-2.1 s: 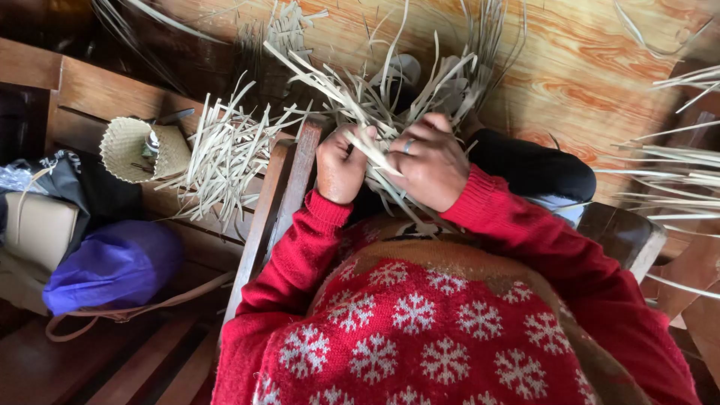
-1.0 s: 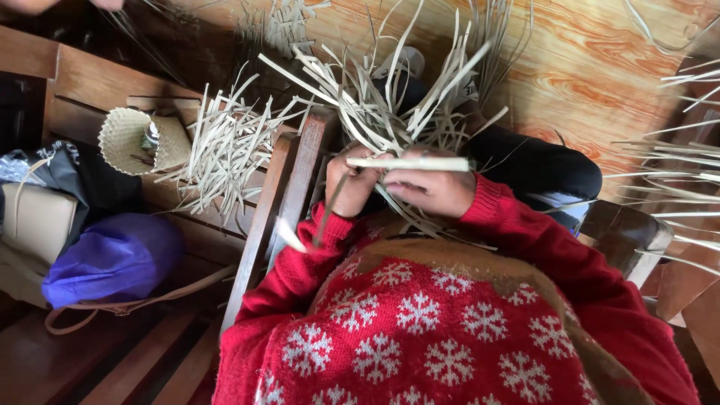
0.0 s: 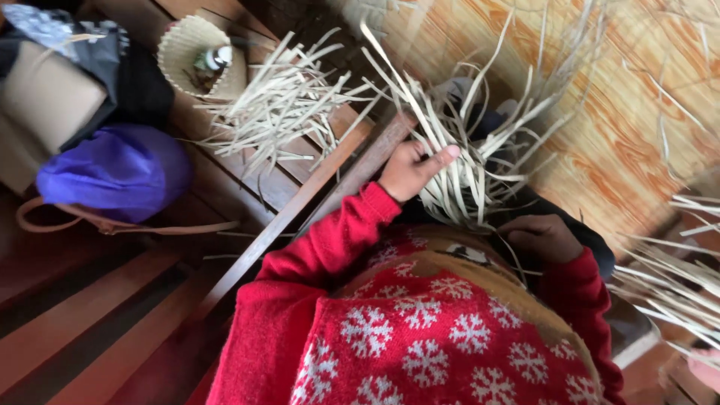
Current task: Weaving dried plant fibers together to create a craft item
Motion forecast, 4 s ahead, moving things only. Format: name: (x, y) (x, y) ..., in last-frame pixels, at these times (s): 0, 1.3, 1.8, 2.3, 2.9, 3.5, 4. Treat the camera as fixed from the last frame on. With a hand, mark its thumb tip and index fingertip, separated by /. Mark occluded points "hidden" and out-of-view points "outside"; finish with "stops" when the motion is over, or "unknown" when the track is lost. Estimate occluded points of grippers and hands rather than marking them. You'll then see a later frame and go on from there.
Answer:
partly woven fiber basket with loose ends: (456, 174) (453, 155) stops
bunch of short fiber offcuts: (281, 104) (281, 104) (281, 104) (267, 90) (278, 105) (293, 105) (300, 102)
left hand: (459, 151)/(456, 152) (220, 155)/(229, 149) (282, 152)/(288, 141) (259, 113)/(270, 71) (269, 135)/(283, 118) (264, 105)/(266, 108) (286, 48)/(284, 44)
right hand: (507, 238)/(500, 231) (558, 220)/(550, 205) (539, 208)/(531, 196) (513, 198)/(505, 192) (507, 198)/(501, 194) (502, 199)/(501, 196) (500, 200)/(499, 194)

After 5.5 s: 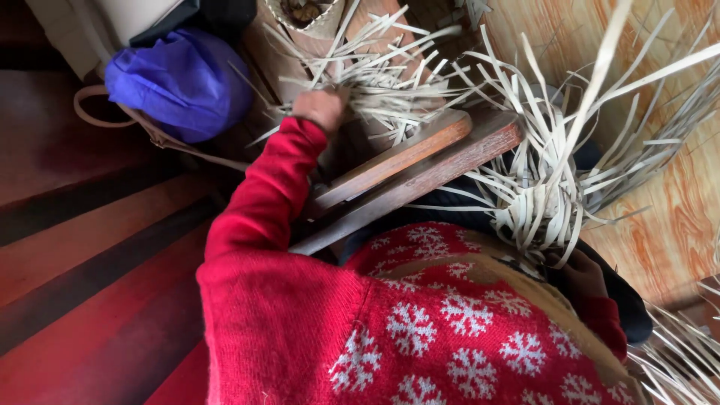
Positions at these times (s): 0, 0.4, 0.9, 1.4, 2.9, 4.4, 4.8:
bunch of short fiber offcuts: (366, 81) (354, 43) (348, 71) stops
single long dried fiber strip: hidden hidden hidden hidden (664, 286) (613, 250) (587, 237)
left hand: (338, 105)/(340, 100) (308, 54)/(294, 53) (260, 86)/(269, 85) (260, 106)/(257, 107) (603, 301)/(614, 287) (573, 254)/(563, 262) (589, 250)/(577, 251)
right hand: (549, 252)/(547, 241) (547, 257)/(546, 245) (546, 256)/(546, 246) (546, 255)/(546, 248) (662, 285)/(664, 272) outside/(711, 249) (594, 249)/(590, 242)

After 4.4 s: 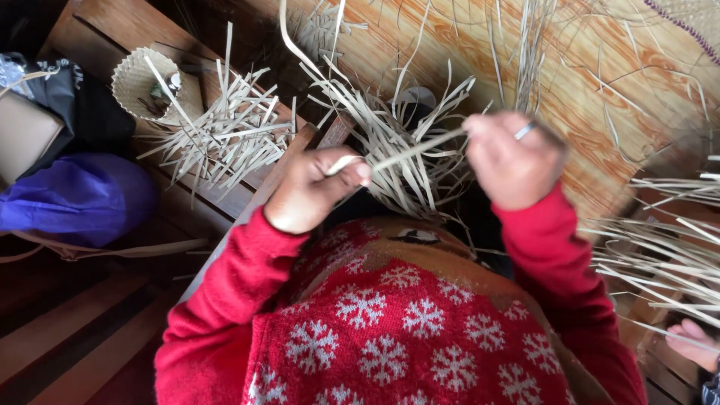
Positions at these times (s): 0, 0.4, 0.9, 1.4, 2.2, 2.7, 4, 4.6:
single long dried fiber strip: (405, 154) (391, 156) (407, 146) (390, 155) (366, 147) (367, 146) (368, 149) (373, 148)
left hand: (372, 168)/(372, 179) (391, 162)/(390, 169) (393, 154)/(404, 154) (360, 164)/(366, 164) (369, 155)/(371, 146) (368, 153)/(371, 146) (369, 154)/(373, 148) (371, 153)/(379, 153)
right hand: (479, 126)/(467, 123) (407, 164)/(398, 160) (411, 142)/(412, 135) (412, 150)/(407, 145) (386, 138)/(388, 138) (388, 127)/(387, 121) (380, 146)/(378, 144) (380, 144)/(381, 147)

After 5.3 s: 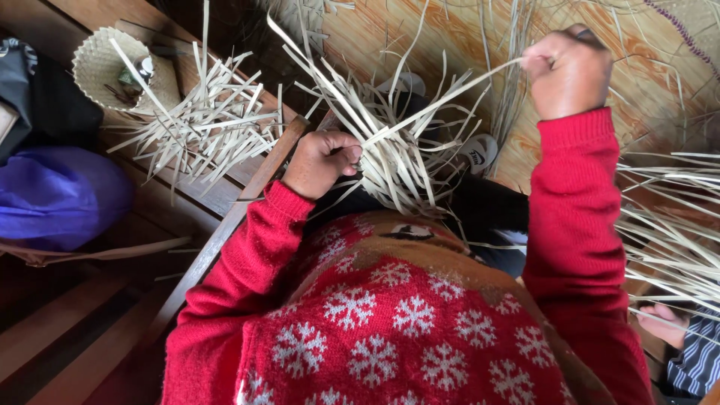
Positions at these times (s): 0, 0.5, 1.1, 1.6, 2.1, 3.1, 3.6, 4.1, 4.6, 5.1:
single long dried fiber strip: (411, 118) (378, 136) (371, 140) (371, 141) (372, 143) (380, 137) (379, 132) (375, 137) stops
left hand: (357, 151)/(359, 158) (359, 152)/(365, 147) (362, 153)/(368, 145) (361, 157)/(369, 145) (360, 156)/(364, 146) (359, 151)/(361, 146) (359, 153)/(361, 148) (354, 159)/(354, 161) (354, 158)/(355, 160) (350, 159)/(356, 152)
right hand: (540, 46)/(529, 60) (393, 128)/(391, 126) (381, 131)/(383, 131) (386, 133)/(384, 124) (384, 136)/(380, 134) (401, 125)/(396, 115) (396, 121)/(393, 109) (394, 128)/(393, 120) (387, 130)/(385, 122) (389, 127)/(385, 116)

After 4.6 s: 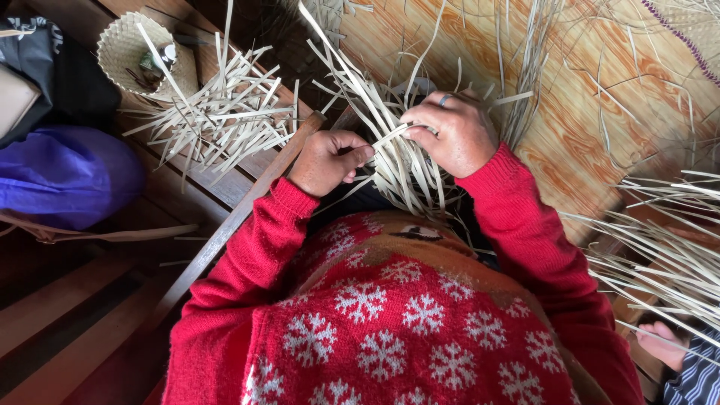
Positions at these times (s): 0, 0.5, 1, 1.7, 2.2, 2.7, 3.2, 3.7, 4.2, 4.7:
single long dried fiber strip: (391, 135) (389, 134) (389, 134) (393, 146) (400, 155) (398, 151) (397, 148) (395, 146) hidden hidden
left hand: (370, 154)/(371, 156) (366, 155)/(372, 148) (367, 139)/(376, 135) (381, 149)/(393, 145) (395, 157)/(401, 147) (396, 161)/(395, 147) (397, 153)/(392, 146) (396, 150)/(396, 151) (398, 151)/(401, 147) (397, 134)/(401, 132)
right hand: (405, 129)/(405, 120) (408, 126)/(405, 114) (401, 127)/(400, 118) (404, 141)/(405, 136) (405, 151)/(411, 147) (405, 145)/(409, 144) (408, 138)/(409, 139) (398, 138)/(405, 138) (409, 169)/(414, 167) (424, 163)/(431, 163)

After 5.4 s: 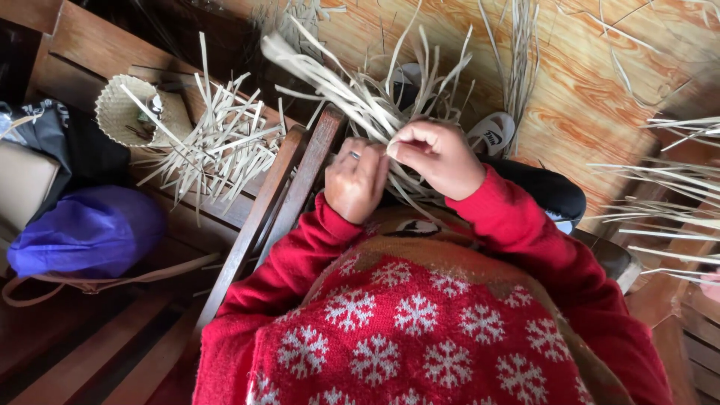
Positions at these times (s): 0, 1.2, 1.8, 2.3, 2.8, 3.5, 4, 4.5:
partly woven fiber basket with loose ends: (396, 152) (385, 158) (390, 161) (388, 148) (395, 152) (396, 142) (395, 123) (406, 134)
left hand: (388, 152)/(383, 153) (373, 147)/(375, 153) (373, 156)/(370, 162) (390, 155)/(377, 156) (391, 146)/(388, 154) (417, 153)/(416, 143) (411, 135)/(408, 127) (413, 133)/(408, 124)
right hand: (392, 149)/(393, 154) (398, 150)/(400, 161) (441, 209)/(439, 217) (365, 210)/(359, 201) (374, 196)/(387, 196) (405, 137)/(412, 141) (376, 151)/(372, 148) (322, 203)/(322, 200)

